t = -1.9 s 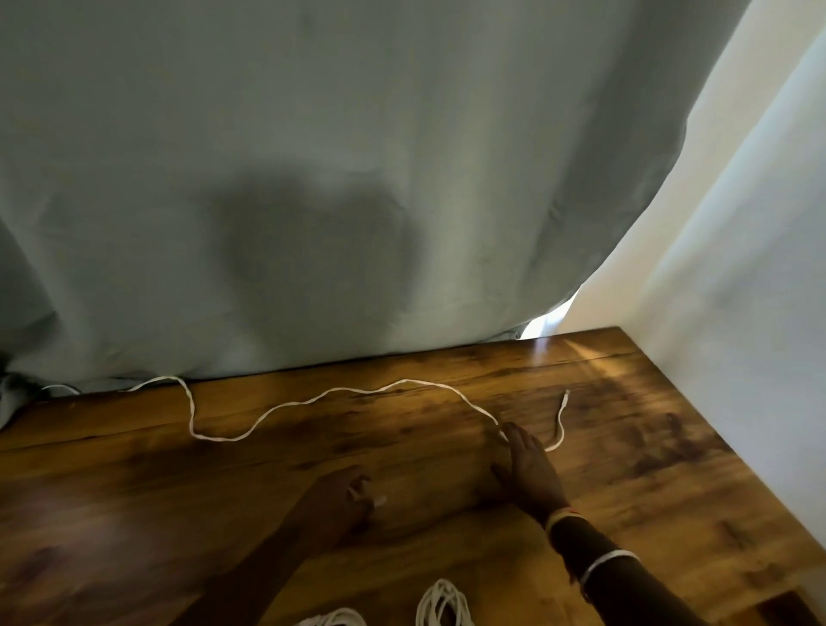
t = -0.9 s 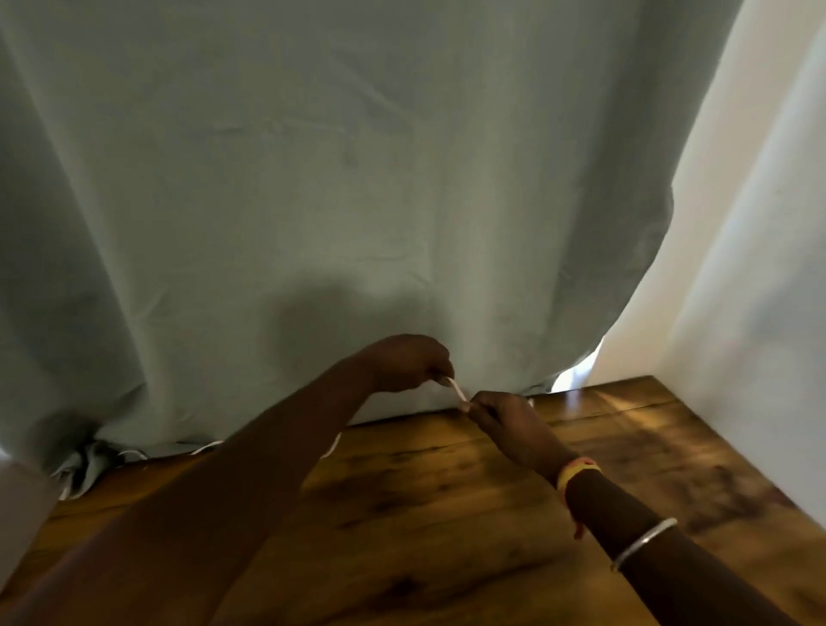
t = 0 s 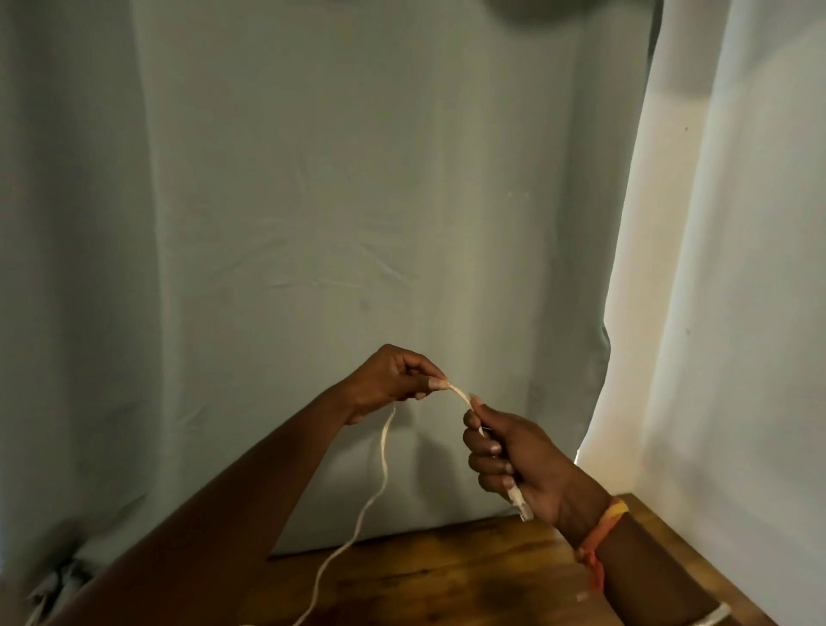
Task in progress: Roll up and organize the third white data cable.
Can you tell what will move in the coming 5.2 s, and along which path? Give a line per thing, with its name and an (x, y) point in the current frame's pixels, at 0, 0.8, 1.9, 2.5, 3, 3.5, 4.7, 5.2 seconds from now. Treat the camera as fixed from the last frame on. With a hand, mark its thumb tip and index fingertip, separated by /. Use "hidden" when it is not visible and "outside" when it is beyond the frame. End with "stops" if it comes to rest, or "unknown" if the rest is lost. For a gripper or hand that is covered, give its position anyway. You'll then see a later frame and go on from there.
white data cable: (454, 390) (488, 360) (477, 279) (439, 384) (467, 285) (457, 316) (454, 369) (427, 337)
left hand: (442, 382)/(446, 383) (445, 381)/(452, 393) (448, 343)/(458, 347) (418, 341)/(421, 334) (425, 332)/(439, 339) (435, 368)/(435, 363) (432, 373)/(427, 368) (391, 324)/(395, 332)
right hand: (473, 399)/(476, 429) (559, 237)/(528, 253) (522, 221)/(493, 236) (426, 337)/(432, 407) (502, 215)/(475, 232) (428, 307)/(435, 362) (457, 286)/(444, 343) (437, 280)/(409, 363)

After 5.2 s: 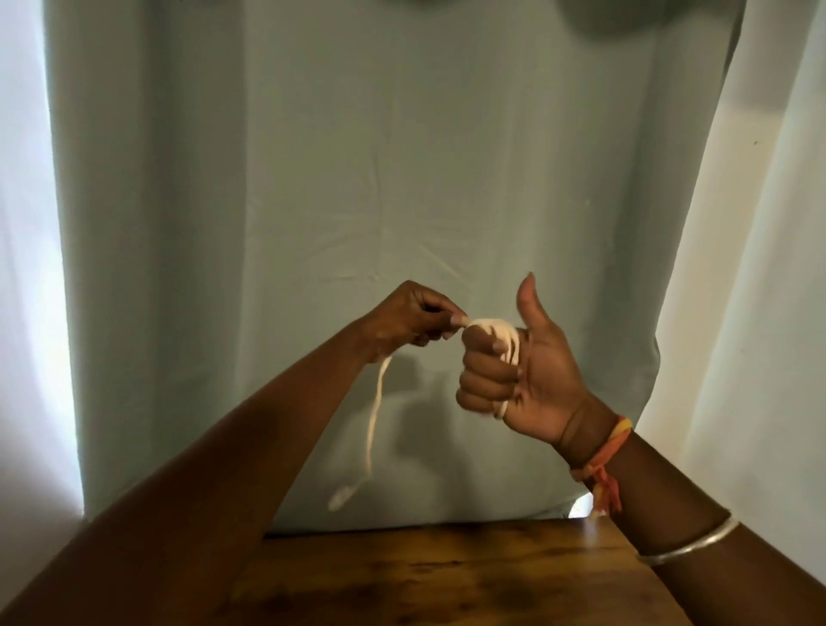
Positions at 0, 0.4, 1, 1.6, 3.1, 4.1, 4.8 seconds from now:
white data cable: (498, 333) (550, 305) (477, 400) (523, 340) (486, 402) (496, 368) (514, 357)
left hand: (462, 320)/(465, 327) (498, 369)/(504, 375) (477, 361)/(476, 357) (477, 378)/(486, 391) (510, 360)/(504, 353) (487, 334)/(488, 346) (493, 378)/(512, 365)
right hand: (519, 280)/(495, 353) (589, 250)/(544, 280) (490, 336)/(463, 408) (572, 293)/(515, 333) (466, 375)/(473, 397) (481, 328)/(490, 384) (493, 356)/(525, 383)

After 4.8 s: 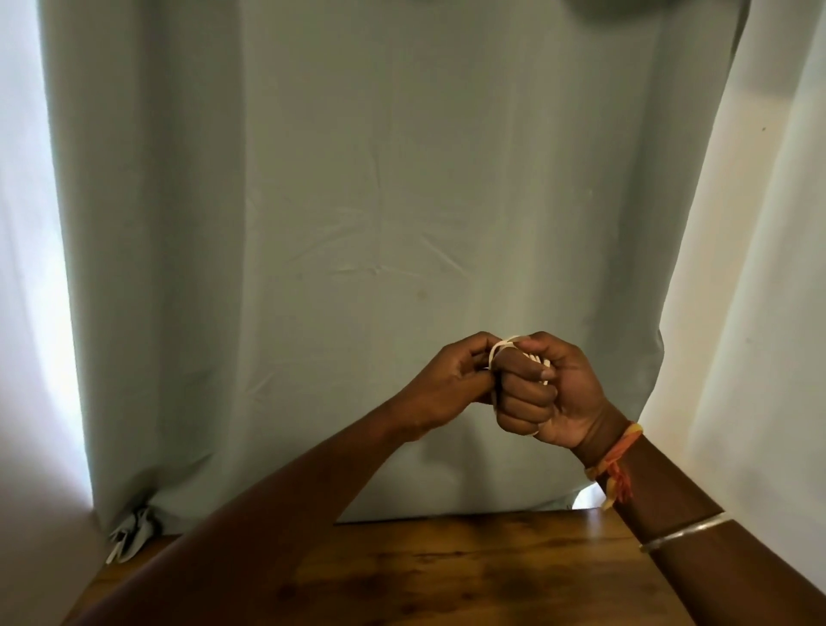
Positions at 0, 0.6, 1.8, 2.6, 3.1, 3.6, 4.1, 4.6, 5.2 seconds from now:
white data cable: (514, 348) (492, 341) (483, 350) (489, 360) (496, 362) (503, 337) (493, 341) (505, 352) (487, 347)
left hand: (493, 370)/(512, 357) (482, 344)/(490, 340) (489, 334)/(486, 330) (484, 361)/(494, 331) (479, 346)/(486, 333) (430, 308)/(437, 308) (458, 313)/(477, 321) (500, 353)/(504, 324) (478, 339)/(497, 344)
right hand: (492, 348)/(524, 374) (459, 359)/(491, 381) (490, 293)/(489, 336) (495, 305)/(494, 334) (479, 319)/(490, 342) (507, 288)/(498, 308) (498, 290)/(491, 312) (509, 301)/(503, 324) (481, 297)/(485, 322)

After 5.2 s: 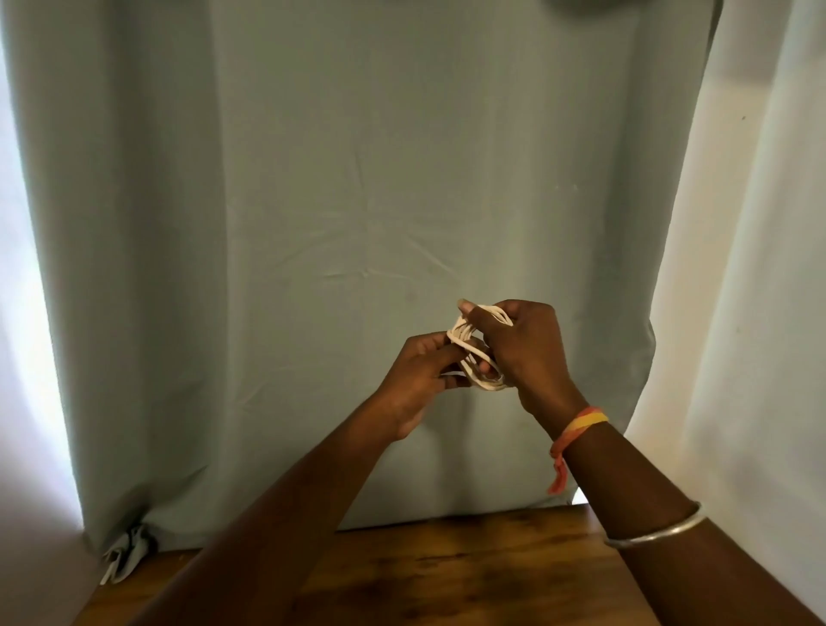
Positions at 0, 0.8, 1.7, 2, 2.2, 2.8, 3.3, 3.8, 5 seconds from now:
white data cable: (475, 347) (472, 347) (475, 357) (479, 360) (483, 360) (490, 367) (487, 381) (494, 397) (471, 377)
left hand: (467, 340)/(486, 343) (461, 342)/(479, 351) (468, 354)/(458, 363) (467, 354)/(464, 348) (464, 357)/(470, 353) (474, 363)/(462, 329) (464, 364)/(468, 359) (484, 381)/(485, 383) (433, 383)/(436, 389)
right hand: (467, 297)/(472, 322) (463, 323)/(463, 320) (469, 322)/(468, 339) (469, 323)/(473, 339) (470, 324)/(476, 339) (476, 328)/(484, 336) (471, 333)/(489, 334) (462, 336)/(466, 349) (457, 355)/(462, 345)

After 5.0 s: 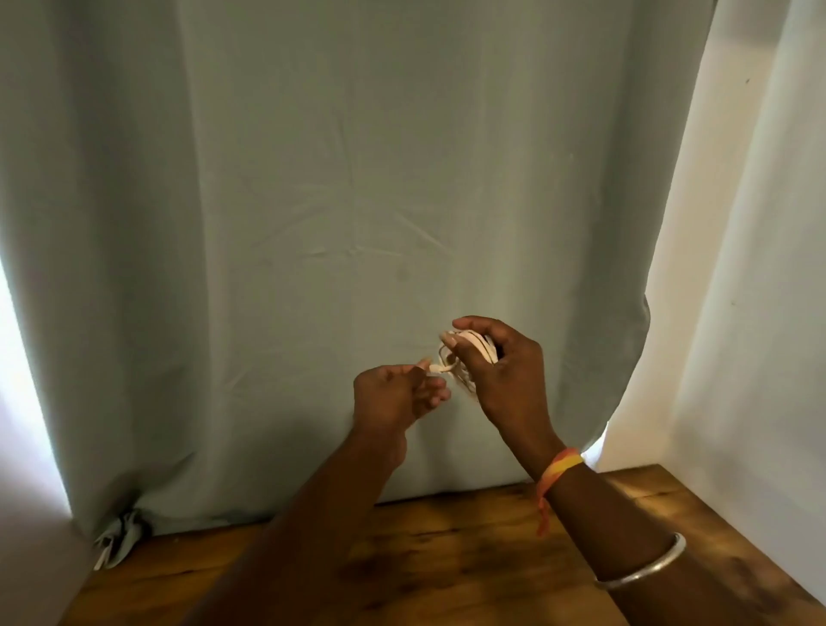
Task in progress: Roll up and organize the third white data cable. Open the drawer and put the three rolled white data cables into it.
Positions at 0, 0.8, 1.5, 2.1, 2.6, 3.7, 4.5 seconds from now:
white data cable: (465, 358) (470, 524) outside outside stops
left hand: (425, 365)/(428, 370) (457, 519)/(456, 503) outside outside outside (525, 593)/(492, 566) outside
right hand: (449, 334)/(455, 325) (463, 552)/(463, 542) outside outside outside (530, 622)/(533, 603) outside

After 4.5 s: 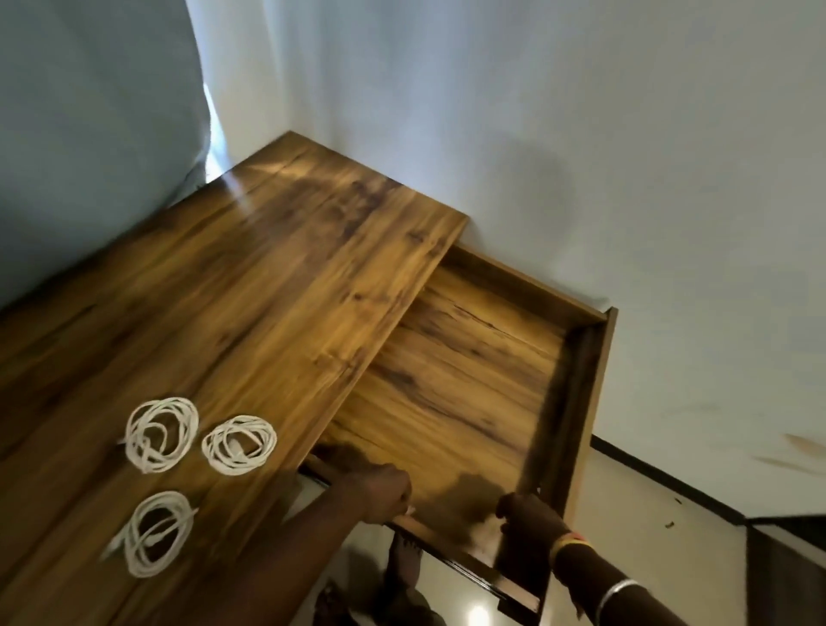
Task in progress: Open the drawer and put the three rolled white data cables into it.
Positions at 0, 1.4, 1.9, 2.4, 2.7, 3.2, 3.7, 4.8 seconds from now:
white data cable: (239, 444) (237, 449) (240, 449) (324, 418) (439, 424) (493, 523) (490, 535) (490, 535)
left hand: (412, 508)/(392, 515) (189, 384)/(182, 369) (226, 371)/(224, 359) (307, 355)/(306, 345) (421, 381)/(422, 372) (471, 492)/(463, 488) (464, 485)/(466, 476) (129, 405)/(128, 431)
right hand: (501, 555)/(511, 522) (233, 451)/(225, 430) (240, 437)/(246, 420) (322, 409)/(328, 392) (443, 417)/(446, 411) (499, 503)/(505, 488) (505, 522)/(504, 491) (156, 426)/(145, 412)

